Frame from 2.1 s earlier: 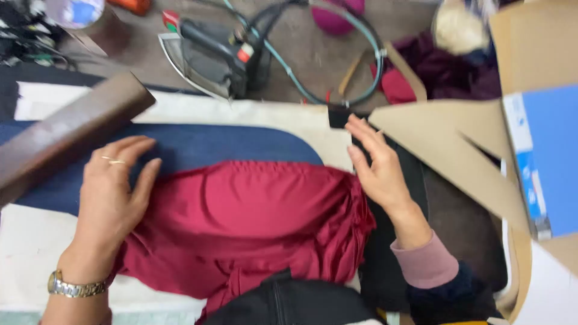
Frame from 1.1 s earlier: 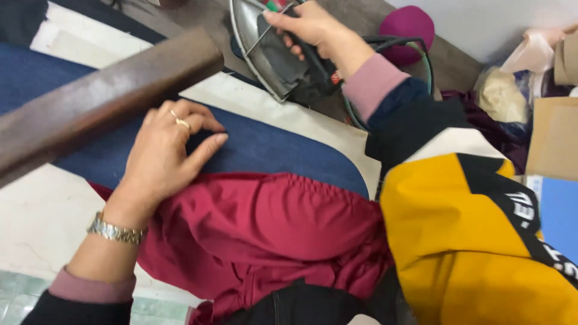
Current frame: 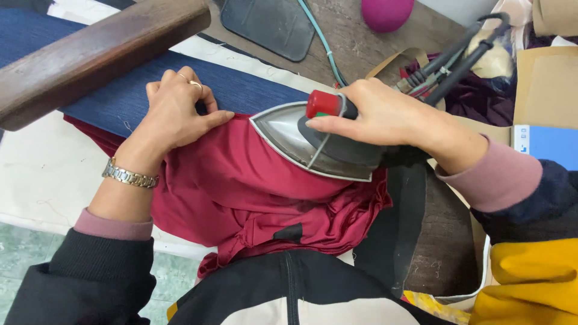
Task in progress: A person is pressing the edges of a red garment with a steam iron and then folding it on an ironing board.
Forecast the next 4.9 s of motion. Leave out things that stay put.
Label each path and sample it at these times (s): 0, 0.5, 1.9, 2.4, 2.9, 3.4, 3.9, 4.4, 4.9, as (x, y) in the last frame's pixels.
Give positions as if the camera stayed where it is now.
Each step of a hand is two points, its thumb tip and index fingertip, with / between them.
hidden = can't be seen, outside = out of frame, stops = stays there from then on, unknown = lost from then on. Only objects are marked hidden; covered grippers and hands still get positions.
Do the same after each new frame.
steam iron: (330, 140) (386, 164) (275, 17) (265, 19) (275, 35) stops
red garment: (262, 190) (262, 187) (263, 183) (269, 193) (248, 173) (259, 182) (265, 178) stops
left hand: (229, 119)/(210, 119) (225, 117)/(209, 119) (229, 115)/(210, 114) (235, 109)/(215, 111) (343, 164)/(353, 122) (307, 163)/(305, 117) (245, 124)/(237, 111) (245, 113)/(234, 113) (245, 113)/(234, 113)
right hand: (315, 121)/(340, 128) (377, 144)/(396, 155) outside outside (374, 127)/(373, 104) (360, 148)/(358, 140) (367, 148)/(366, 146) stops

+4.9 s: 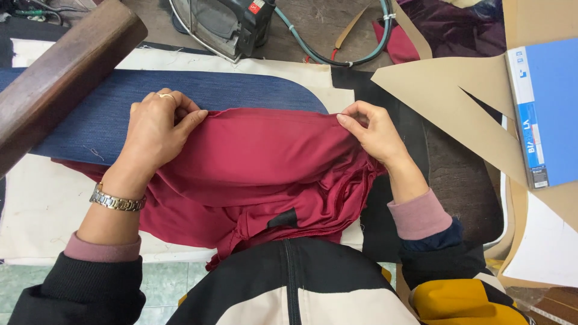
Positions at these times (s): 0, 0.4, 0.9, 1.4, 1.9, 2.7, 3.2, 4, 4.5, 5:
red garment: (257, 176) (258, 176) (258, 189) (260, 186) (270, 170) (282, 168) (282, 168) (279, 171) (289, 164) (282, 171)
left hand: (203, 114)/(194, 117) (206, 127)/(196, 117) (191, 136)/(190, 135) (200, 132)/(196, 126) (218, 100)/(216, 88) (337, 121)/(332, 119) (338, 119)/(332, 122) (339, 119)/(334, 121) (338, 103)/(329, 103) (326, 124)/(328, 122)
right hand: (338, 118)/(338, 116) (329, 136)/(332, 125) (338, 146)/(343, 147) (339, 137)/(344, 129) (354, 107)/(351, 107) (354, 127)/(351, 120) (354, 123)/(354, 121) (364, 134)/(361, 132) (369, 117)/(371, 120) (369, 117)/(369, 117)

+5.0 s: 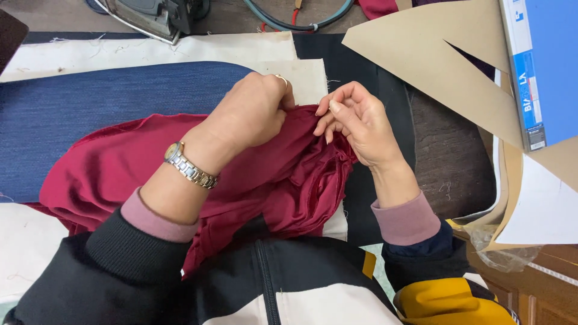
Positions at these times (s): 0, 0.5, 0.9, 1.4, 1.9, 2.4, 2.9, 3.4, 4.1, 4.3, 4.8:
left hand: (285, 114)/(286, 112) (296, 116)/(295, 111) (297, 117)/(297, 112) (285, 114)/(285, 112) (287, 121)/(285, 116) (279, 119)/(277, 118) (292, 118)/(290, 118) (288, 116)/(290, 117) (293, 119)/(287, 121) (292, 121)/(283, 123) (272, 119)/(265, 123)
right hand: (330, 104)/(331, 103) (323, 105)/(322, 106) (327, 102)/(325, 105) (321, 101)/(321, 98) (305, 120)/(300, 113) (307, 117)/(302, 118) (304, 118)/(300, 115) (307, 117)/(302, 118) (303, 117)/(301, 118) stops

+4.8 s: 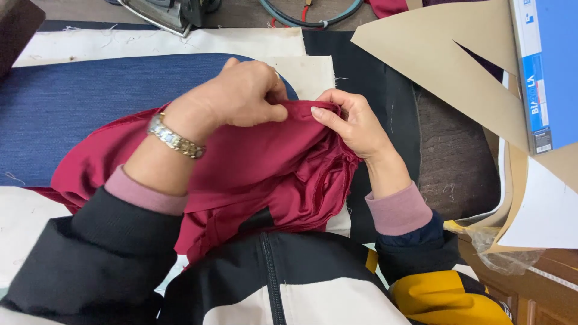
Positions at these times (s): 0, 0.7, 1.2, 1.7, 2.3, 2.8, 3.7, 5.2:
left hand: (281, 112)/(274, 116) (289, 113)/(288, 118) (265, 112)/(259, 116) (250, 112)/(251, 110) (277, 112)/(275, 115) (251, 110)/(249, 114) (255, 111)/(255, 113) (273, 113)/(270, 115)

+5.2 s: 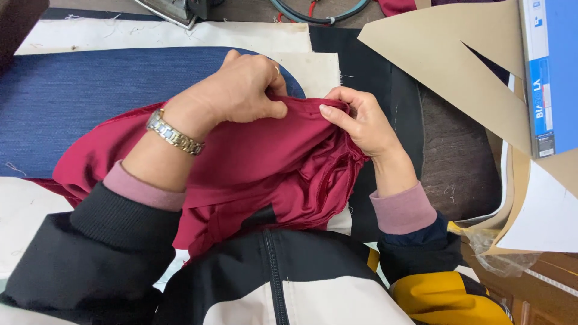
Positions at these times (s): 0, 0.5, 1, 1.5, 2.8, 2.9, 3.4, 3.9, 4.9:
red garment: (246, 168) (242, 168) (241, 168) (241, 169) (238, 169) (237, 169) (239, 169) (240, 170) (229, 171)
left hand: (279, 109)/(276, 111) (255, 104)/(254, 109) (252, 106)/(249, 107) (260, 107)/(261, 108) (239, 108)/(239, 108) (233, 109)/(233, 108) (253, 110)/(251, 110) (257, 108)/(255, 108) (207, 105)/(210, 103)

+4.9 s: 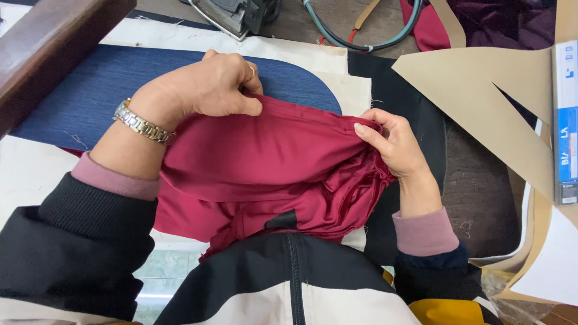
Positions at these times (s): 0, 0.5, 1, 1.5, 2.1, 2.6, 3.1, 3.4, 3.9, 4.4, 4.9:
red garment: (264, 172) (255, 173) (251, 172) (254, 174) (256, 175) (251, 176) (248, 176) (255, 173) (268, 175) stops
left hand: (255, 109)/(256, 108) (215, 105)/(220, 110) (192, 102)/(205, 97) (222, 103)/(227, 100) (230, 109)/(227, 111) (203, 105)/(205, 107) (201, 106)/(197, 110) (207, 103)/(193, 101) (301, 126)/(299, 113) (296, 119)/(287, 116) (298, 118)/(294, 116)

